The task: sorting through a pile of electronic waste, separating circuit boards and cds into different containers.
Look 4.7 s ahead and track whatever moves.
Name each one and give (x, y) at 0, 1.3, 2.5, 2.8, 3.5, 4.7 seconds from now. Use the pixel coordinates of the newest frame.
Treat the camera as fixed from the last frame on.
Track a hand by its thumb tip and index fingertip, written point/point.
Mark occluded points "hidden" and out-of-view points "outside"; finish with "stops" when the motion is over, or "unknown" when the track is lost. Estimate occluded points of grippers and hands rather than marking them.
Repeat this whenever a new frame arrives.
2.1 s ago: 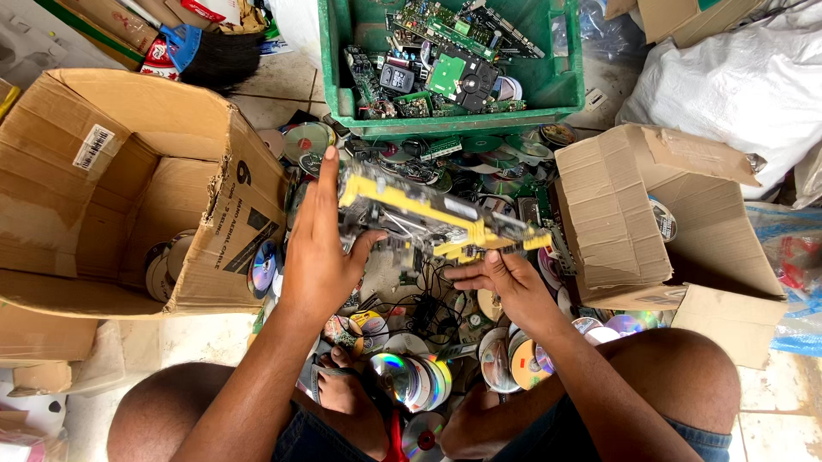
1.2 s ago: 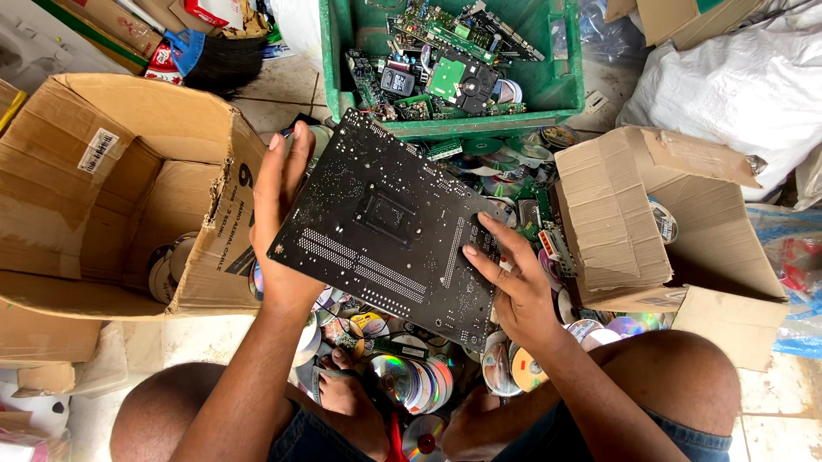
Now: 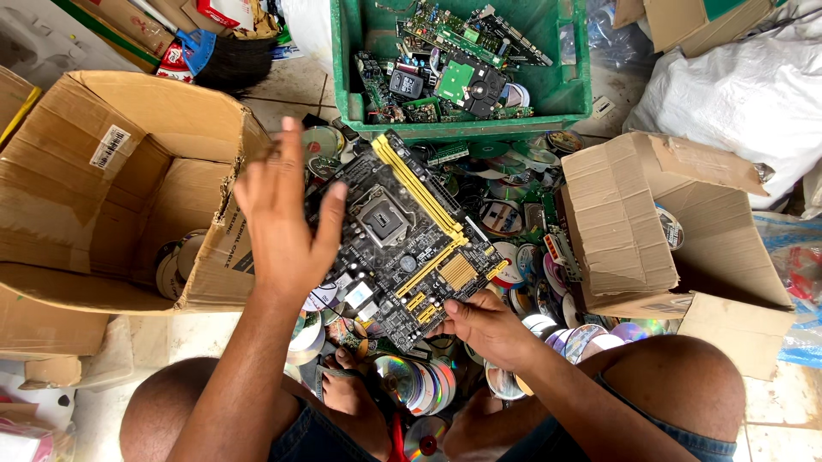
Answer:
black motherboard with yellow slots: (405, 241) (443, 121) (383, 53) stops
left hand: (338, 184)/(292, 120) (416, 332)/(412, 272) (383, 311)/(371, 249) (372, 280)/(358, 240) (346, 281)/(331, 252) (364, 274)/(354, 229)
right hand: (446, 304)/(447, 323) (448, 180)/(449, 190) (406, 144)/(401, 137) (429, 265)/(424, 257) (422, 293)/(422, 286) (397, 238)/(396, 239)

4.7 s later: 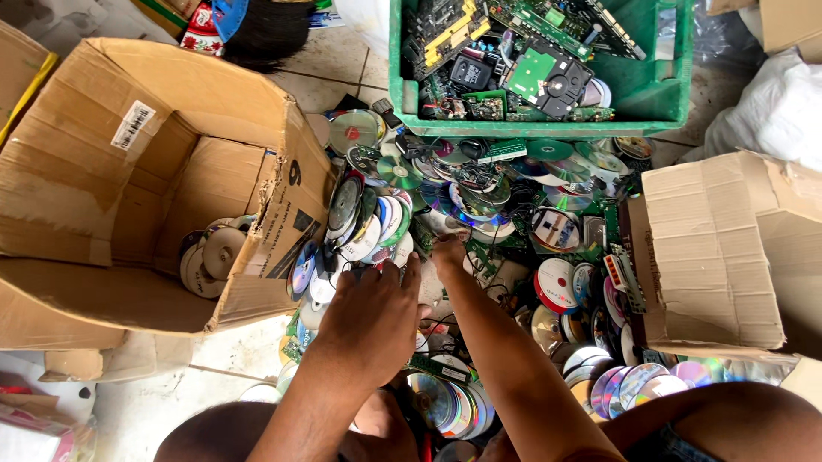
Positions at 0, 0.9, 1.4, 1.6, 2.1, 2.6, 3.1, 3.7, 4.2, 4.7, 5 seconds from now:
rectangular green circuit board: hidden (510, 343) (533, 331) (535, 325) (554, 329) (563, 330) (567, 339) (545, 330) (491, 212) (479, 63) (473, 63)
left hand: (422, 310)/(412, 255) (479, 304)/(473, 309) (485, 316)/(502, 269) (491, 315)/(509, 269) (504, 307)/(528, 274) (489, 304)/(503, 271) (505, 323)/(517, 282) (510, 335)/(495, 280) (515, 446)/(526, 372) (461, 363)/(465, 342) (452, 352)/(451, 331)
right hand: (435, 239)/(434, 240) (545, 349)/(538, 342) (567, 344)/(580, 308) (569, 338)/(558, 297) (579, 328)/(574, 298) (593, 345)/(591, 355) (590, 341)/(582, 352) (554, 334)/(549, 310) (510, 228)/(501, 228) (484, 94)/(479, 85) (474, 81)/(484, 77)

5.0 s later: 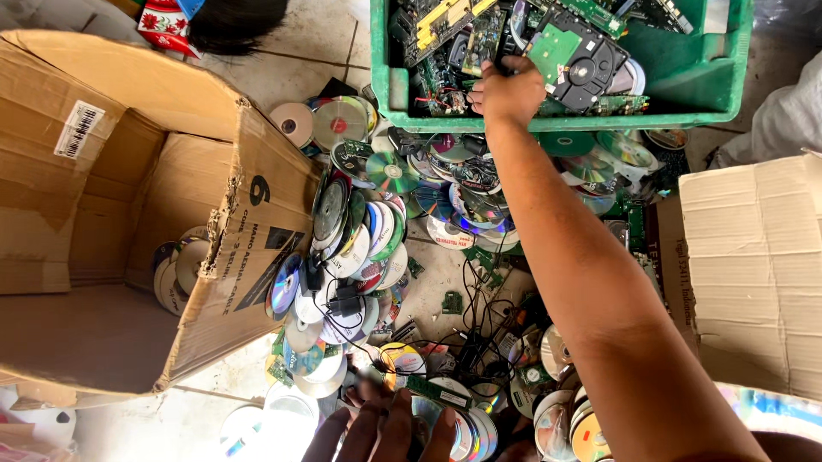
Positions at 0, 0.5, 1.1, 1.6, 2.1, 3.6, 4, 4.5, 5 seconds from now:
small square green circuit board: (452, 303) (452, 303) (452, 303) (452, 303) hidden (433, 284) (434, 301) (438, 298) (437, 281)
left hand: (455, 425)/(453, 404) outside/(423, 385) (388, 409)/(394, 336) (394, 439)/(404, 372) (375, 414)/(393, 344) (397, 366)/(422, 345) (419, 392)/(440, 352) (421, 386)/(446, 356) (399, 389)/(407, 338)
right hand: (484, 63)/(497, 57) (450, 284)/(443, 286) (435, 346)/(429, 338) (434, 327)/(427, 313) (453, 308)/(449, 292) (472, 390)/(475, 356) (484, 411)/(487, 436) (487, 403)/(488, 420) (485, 367)/(479, 353)

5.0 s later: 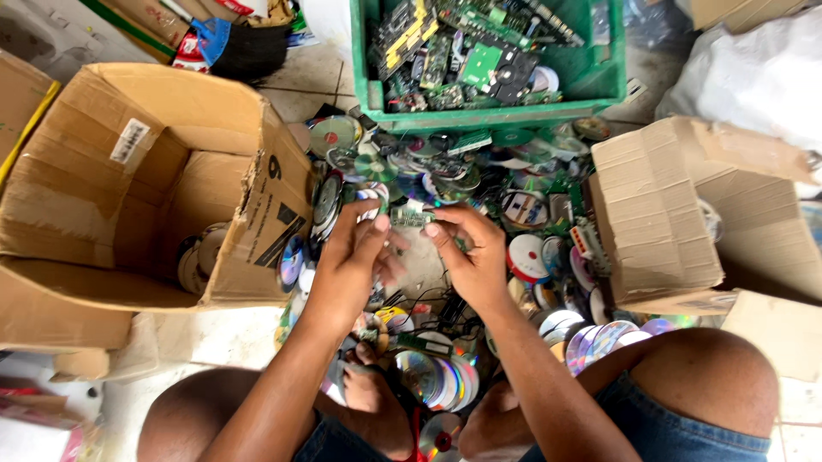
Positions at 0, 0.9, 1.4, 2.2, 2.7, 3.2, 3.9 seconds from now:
small green circuit board with connector: hidden hidden hidden (403, 271) (418, 252) (453, 282) (458, 269)
left hand: (378, 219)/(385, 210) (432, 324)/(434, 296) (403, 322)/(412, 260) (342, 259)/(349, 227) (395, 261)/(404, 244) (429, 283)/(436, 280) (440, 282)/(451, 272)
right hand: (436, 227)/(431, 214) (435, 102)/(433, 101) (423, 230)/(414, 227) (404, 281)/(411, 264) (424, 267)/(418, 255) (455, 305)/(453, 283) (482, 288)/(474, 271)

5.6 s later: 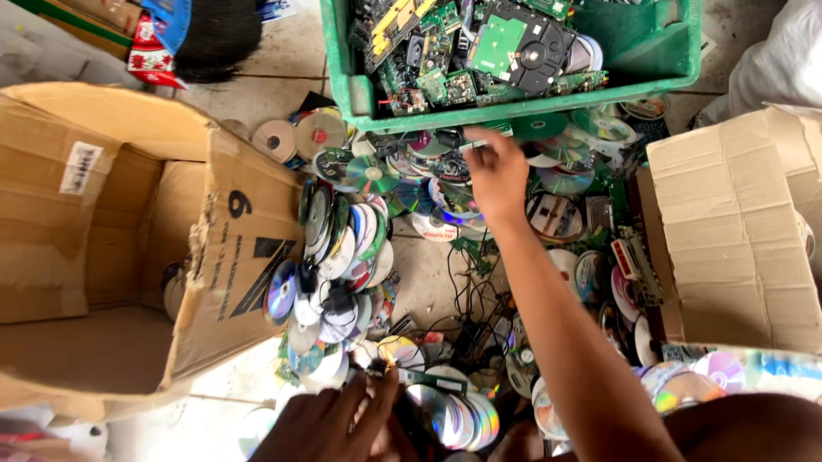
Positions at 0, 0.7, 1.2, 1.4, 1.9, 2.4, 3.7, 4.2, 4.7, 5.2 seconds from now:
white CD with black lettering: hidden hidden hidden hidden (350, 251) (419, 350) outside (776, 227) (766, 215) (766, 215)
left hand: (370, 421)/(391, 372) (331, 343)/(338, 313) (218, 345)/(230, 311) (208, 332)/(217, 308) (213, 307)/(225, 289) (360, 345)/(378, 303) (390, 354)/(399, 332) unknown
right hand: (467, 151)/(464, 135) (433, 315)/(421, 306) (357, 315)/(350, 297) (324, 289)/(325, 262) (353, 269)/(347, 258) (462, 394)/(465, 347) outside (800, 249)/outside (816, 256)/outside (582, 253)/(587, 232)

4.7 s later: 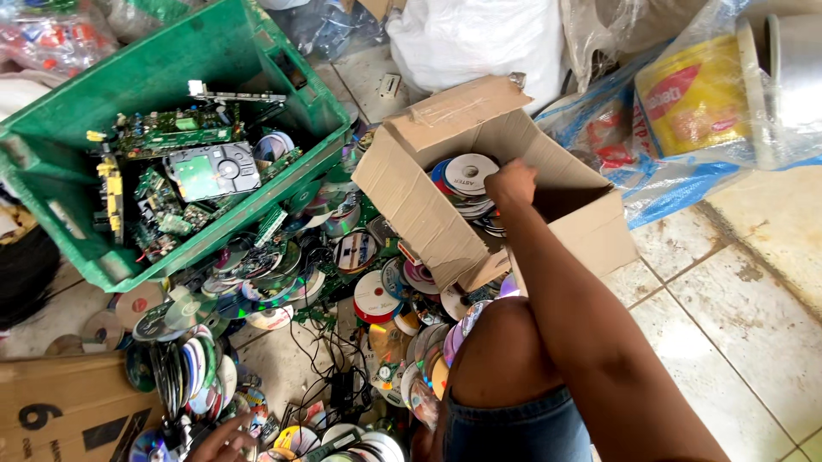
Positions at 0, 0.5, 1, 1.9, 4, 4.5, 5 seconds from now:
plain off-white CD: (226, 377) (226, 377) (226, 377) (218, 379) (459, 161) hidden hidden
left hand: (242, 442)/(248, 411) (101, 448)/(124, 414) outside outside unknown
right hand: (498, 179)/(511, 173) (282, 287)/(284, 270) outside/(192, 456) (234, 373)/(231, 359) (452, 172)/(471, 176) (477, 181)/(474, 175) (328, 303)/(319, 304)

